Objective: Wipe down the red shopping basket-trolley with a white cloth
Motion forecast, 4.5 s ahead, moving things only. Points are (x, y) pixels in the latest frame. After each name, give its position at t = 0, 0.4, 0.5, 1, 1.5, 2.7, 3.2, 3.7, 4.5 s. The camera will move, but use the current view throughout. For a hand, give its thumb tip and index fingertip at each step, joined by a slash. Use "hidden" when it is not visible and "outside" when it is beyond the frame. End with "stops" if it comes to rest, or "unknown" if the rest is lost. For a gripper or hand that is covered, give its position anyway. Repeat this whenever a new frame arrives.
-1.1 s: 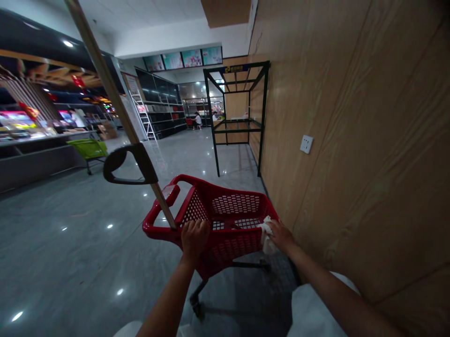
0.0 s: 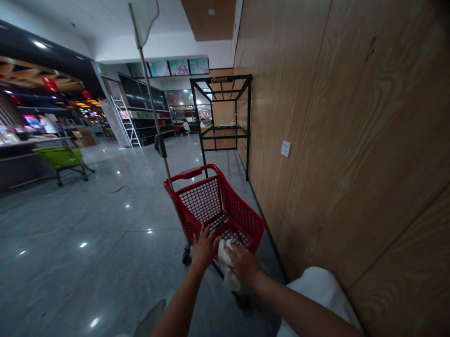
red shopping trolley: (214, 213) (221, 208) (222, 209) (229, 204) (229, 203) (227, 208) stops
white cloth: (227, 260) (241, 252) (236, 249) (242, 244) (250, 240) (255, 238) (250, 244) (237, 249) (242, 245)
left hand: (217, 238)/(217, 238) (232, 239)/(231, 235) (235, 240)/(234, 237) (234, 231)/(234, 231) (229, 230)/(231, 231) (228, 239)/(230, 239) (226, 239)/(229, 235) stops
right hand: (230, 264)/(225, 249) (245, 253)/(237, 242) (239, 256)/(232, 243) (244, 242)/(236, 233) (247, 222)/(244, 220) (260, 234)/(250, 234) (250, 237)/(242, 236) (238, 244)/(230, 241) (242, 241)/(241, 231)

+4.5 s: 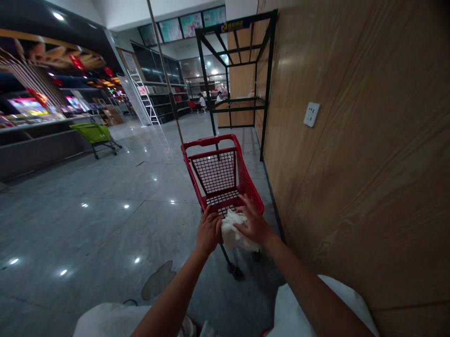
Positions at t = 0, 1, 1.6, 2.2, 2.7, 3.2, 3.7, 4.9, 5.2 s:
white cloth: (234, 230) (243, 228) (204, 231) (221, 243) (206, 234) (204, 237) (195, 241) (206, 224) (219, 231)
left hand: (221, 220)/(225, 216) (247, 225)/(247, 218) (227, 234)/(227, 228) (219, 236)/(223, 229) (226, 235)/(228, 228) (229, 234)/(230, 228) (223, 240)/(223, 232) (206, 231)/(214, 221) (216, 234)/(226, 227)
right hand: (234, 226)/(235, 215) (254, 219)/(246, 215) (234, 227)/(234, 228) (235, 228)/(237, 229) (234, 228)/(235, 229) (232, 229)/(232, 231) (229, 233)/(230, 235) (236, 224)/(232, 218) (229, 236)/(225, 229)

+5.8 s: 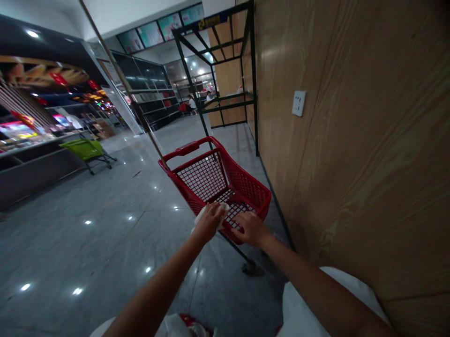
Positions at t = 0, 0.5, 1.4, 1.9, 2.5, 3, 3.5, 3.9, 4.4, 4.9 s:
red shopping trolley: (214, 190) (214, 192) (205, 199) (194, 207) (188, 210) (185, 212) stops
white cloth: (207, 215) (218, 224) (217, 233) (223, 225) (221, 227) (216, 229) (192, 230) (219, 224) (207, 230) (202, 225)
left hand: (222, 221)/(229, 210) (223, 218)/(225, 213) (236, 223)/(237, 215) (224, 225)/(225, 219) (224, 227)/(224, 222) (219, 228)/(222, 223) (195, 229)/(197, 225) (219, 228)/(219, 224) (226, 227)/(224, 222) (204, 230)/(208, 222)
right hand: (232, 228)/(234, 224) (237, 233)/(235, 231) (239, 225)/(233, 208) (235, 225)/(234, 222) (233, 226)/(226, 221) (231, 225)/(227, 222) stops

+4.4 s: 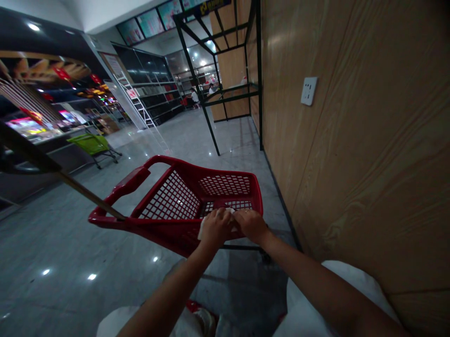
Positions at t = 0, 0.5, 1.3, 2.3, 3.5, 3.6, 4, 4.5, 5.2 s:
red shopping trolley: (190, 206) (190, 206) (191, 207) (194, 205) (195, 204) (195, 203) (198, 201) stops
white cloth: (211, 223) (207, 218) (211, 221) (226, 214) (172, 215) (186, 215) (193, 211) (187, 207) (187, 209)
left hand: (230, 221)/(228, 216) (209, 223)/(212, 215) (220, 224)/(222, 214) (222, 226)/(226, 215) (174, 220)/(178, 210) (187, 221)/(191, 210) (189, 219)/(198, 209) (189, 214)/(195, 203) (188, 217)/(193, 206)
right hand: (236, 219)/(234, 218) (233, 219)/(233, 218) (235, 217)/(234, 217) (237, 216)/(236, 217) (235, 219)/(235, 216) (235, 219)/(235, 216) (241, 212)/(239, 209) (228, 211)/(227, 205) (217, 211)/(212, 207)

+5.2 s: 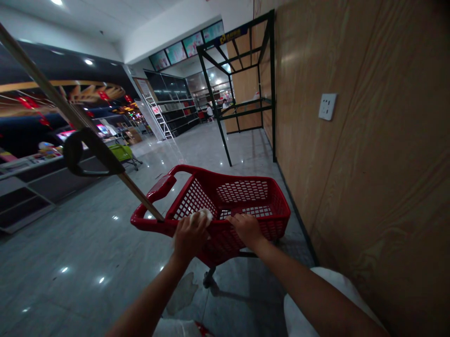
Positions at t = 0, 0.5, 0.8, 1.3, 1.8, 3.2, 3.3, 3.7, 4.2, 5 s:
red shopping trolley: (214, 212) (215, 213) (213, 213) (215, 212) (213, 213) (211, 238) (210, 240) (189, 248) (190, 244) (200, 228)
white cloth: (202, 219) (184, 220) (199, 225) (208, 227) (222, 223) (219, 269) (215, 271) (221, 285) (231, 277) (229, 306)
left hand: (203, 228)/(209, 216) (185, 228)/(195, 215) (208, 228)/(212, 215) (230, 225)/(231, 215) (223, 230)/(226, 219) (245, 271)/(248, 256) (240, 273)/(245, 260) (251, 286)/(250, 260) (207, 253)/(182, 245) (199, 249)/(201, 232)
right hand: (232, 223)/(226, 219) (232, 223)/(227, 219) (232, 224)/(227, 220) (260, 223)/(262, 218) (266, 228)/(272, 225) (260, 271)/(262, 251) (256, 274)/(257, 252) (247, 289)/(244, 262) (228, 286)/(234, 265) (232, 310)/(216, 280)

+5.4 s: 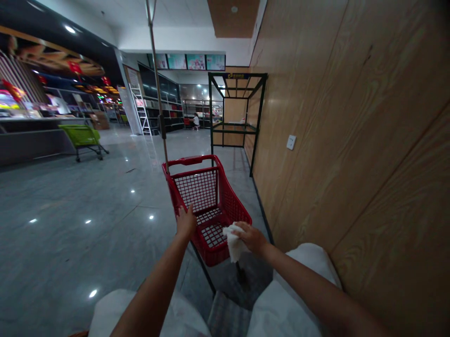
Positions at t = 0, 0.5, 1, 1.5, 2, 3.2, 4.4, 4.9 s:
white cloth: (234, 242) (231, 246) (234, 246) (234, 240) (222, 247) (225, 234) (222, 232) (233, 226)
left hand: (194, 217)/(193, 206) (213, 229)/(216, 227) (227, 232)/(224, 234) (219, 231)/(217, 235) (215, 231)/(217, 232) (214, 232)/(217, 223) (211, 229)/(216, 217) (205, 231)/(213, 217)
right hand: (239, 240)/(229, 234) (233, 240)/(227, 236) (229, 236)/(228, 216) (234, 238)/(229, 233) (222, 245)/(215, 237) (221, 245)/(214, 236) (221, 239)/(214, 231) (231, 233)/(225, 225)

